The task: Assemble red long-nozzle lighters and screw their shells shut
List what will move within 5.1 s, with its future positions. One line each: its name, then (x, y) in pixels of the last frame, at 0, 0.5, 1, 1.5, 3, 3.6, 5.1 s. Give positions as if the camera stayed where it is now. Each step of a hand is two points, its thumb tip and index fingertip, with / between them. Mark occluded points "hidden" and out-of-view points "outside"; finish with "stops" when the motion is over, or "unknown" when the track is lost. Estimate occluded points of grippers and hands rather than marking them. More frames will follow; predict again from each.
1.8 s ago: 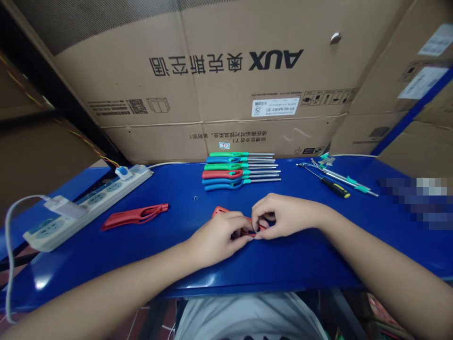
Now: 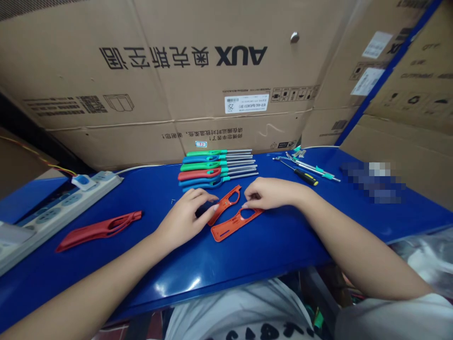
red lighter shell half (base): (237, 223) (234, 220) (230, 221) (230, 222) (217, 221) (217, 221) (223, 221)
metal nozzle tube with green collar and wires: (316, 170) (311, 165) (311, 168) (309, 152) (245, 203) (244, 209) (259, 209)
left hand: (217, 207)/(221, 203) (224, 229)/(225, 222) (219, 235)/(224, 220) (218, 233)/(223, 224) (222, 217)/(226, 206) (224, 218)/(226, 218) (226, 227)/(227, 227)
right hand: (245, 208)/(258, 207) (303, 167)/(304, 166) (303, 165)/(305, 166) (300, 151)/(306, 154) (241, 209)/(236, 206) (241, 211)/(232, 211) (228, 226)/(255, 221)

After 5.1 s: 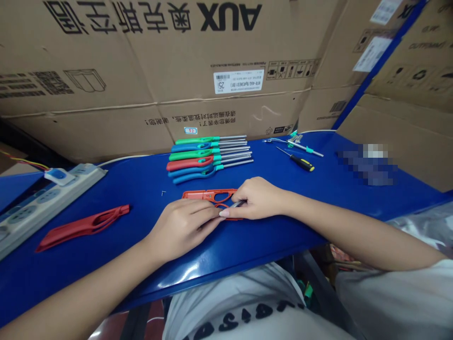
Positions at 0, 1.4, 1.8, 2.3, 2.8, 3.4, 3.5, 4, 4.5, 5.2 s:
left hand: (219, 218)/(220, 217) (207, 208)/(211, 207) (205, 210)/(210, 210) (207, 212)/(210, 212) (207, 212)/(212, 213) (207, 213)/(212, 213) (207, 214)/(211, 214) (209, 215)/(213, 216) (210, 214)/(214, 216) (206, 214)/(201, 222)
right hand: (222, 217)/(249, 210) (236, 212)/(257, 204) (249, 211)/(250, 212) (254, 208)/(257, 208) (250, 206)/(253, 209) (249, 208)/(253, 210) (249, 206)/(254, 210) (239, 210)/(245, 207) (236, 209)/(248, 206) (236, 209)/(249, 205)

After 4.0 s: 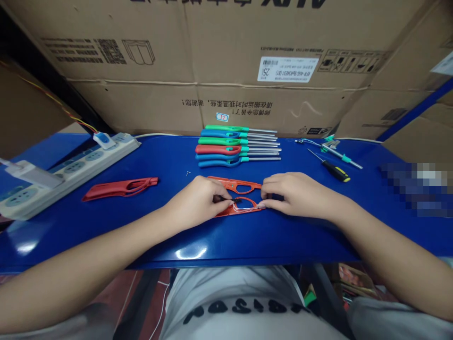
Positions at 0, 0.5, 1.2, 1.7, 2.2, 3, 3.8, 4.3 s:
metal nozzle tube with green collar and wires: (280, 203) (280, 200) (280, 200) (283, 200) (283, 202) (290, 197) stops
left hand: (231, 203)/(234, 205) (232, 202)/(235, 205) (228, 201)/(221, 208) (231, 212)/(228, 210) (232, 210)/(234, 210) (238, 213)/(244, 199) (240, 214)/(246, 204) (239, 213)/(245, 207)
right hand: (261, 205)/(267, 203) (257, 203)/(269, 203) (258, 203)/(271, 202) (259, 203)/(270, 202) (253, 211)/(246, 207) (251, 200)/(253, 204) (249, 198)/(254, 205) (250, 202)/(254, 204)

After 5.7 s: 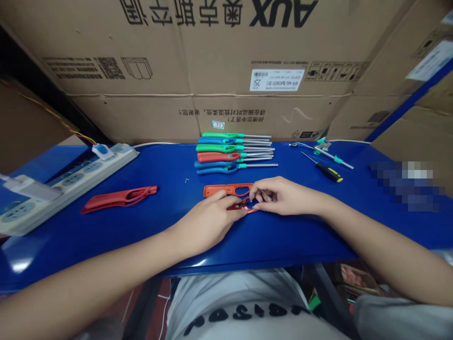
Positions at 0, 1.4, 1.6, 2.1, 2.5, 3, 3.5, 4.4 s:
red lighter shell half (base): (234, 209) (243, 205) (243, 204) (244, 204) (245, 204) (243, 204) (241, 206) (236, 209)
metal nozzle tube with green collar and wires: (281, 201) (294, 202) (294, 202) (294, 202) (294, 202) (294, 202) hidden hidden
small green plastic trigger: (318, 152) (315, 153) (313, 154) (314, 158) (300, 156) (289, 177) (259, 196) (244, 204)
left hand: (237, 216)/(251, 213) (232, 217)/(256, 215) (233, 217)/(253, 216) (237, 215)/(254, 210) (237, 213)/(252, 208) (238, 212)/(252, 206) (236, 213)/(244, 203) (232, 217)/(240, 205)
right hand: (256, 209)/(253, 203) (314, 158)/(316, 155) (314, 158)/(315, 156) (312, 155)/(315, 155) (296, 150)/(305, 153) (295, 171)/(289, 168) (266, 200)/(268, 199) (255, 207)/(257, 210)

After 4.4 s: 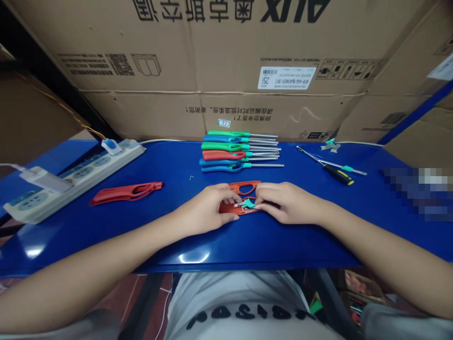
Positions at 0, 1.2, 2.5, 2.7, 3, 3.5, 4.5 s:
left hand: (235, 216)/(243, 204) (235, 216)/(247, 199) (237, 214)/(245, 200) (236, 212)/(247, 196) (237, 212)/(246, 197) (245, 208)/(248, 207) (245, 205)/(244, 211)
right hand: (258, 207)/(261, 211) (252, 198)/(256, 197) (253, 205)/(256, 209) (252, 205)/(255, 207) (253, 206)/(256, 205) (251, 211)/(248, 196) (253, 210)/(246, 197)

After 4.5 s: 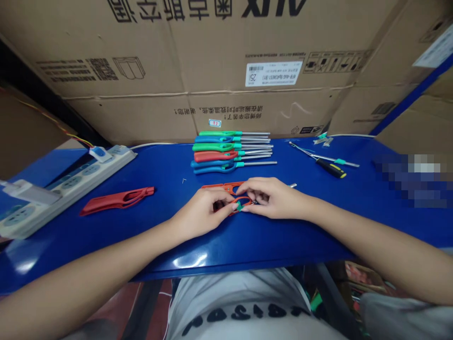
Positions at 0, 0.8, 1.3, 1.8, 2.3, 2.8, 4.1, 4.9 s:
metal nozzle tube with green collar and wires: (276, 192) (289, 198) (289, 198) (289, 198) (291, 194) (293, 190) hidden hidden
small green plastic trigger: (239, 206) (248, 206) (248, 206) (248, 206) (248, 206) (253, 200) (245, 202) (245, 202)
small clear gas tank with valve: (327, 143) (327, 143) (336, 145) (325, 131) (246, 186) (230, 188) (226, 192) (227, 194)
left hand: (238, 205)/(238, 212) (233, 218)/(243, 199) (230, 215)/(245, 204) (232, 214)/(245, 204) (235, 203)/(242, 185) (235, 195)/(238, 196) (237, 193)/(235, 198) (237, 198)/(235, 196)
right hand: (246, 209)/(239, 197) (326, 144)/(321, 142) (336, 151)/(339, 145) (320, 133)/(324, 139) (250, 192)/(249, 191) (247, 215)/(245, 199) (244, 195)/(249, 194) (246, 197)/(244, 198)

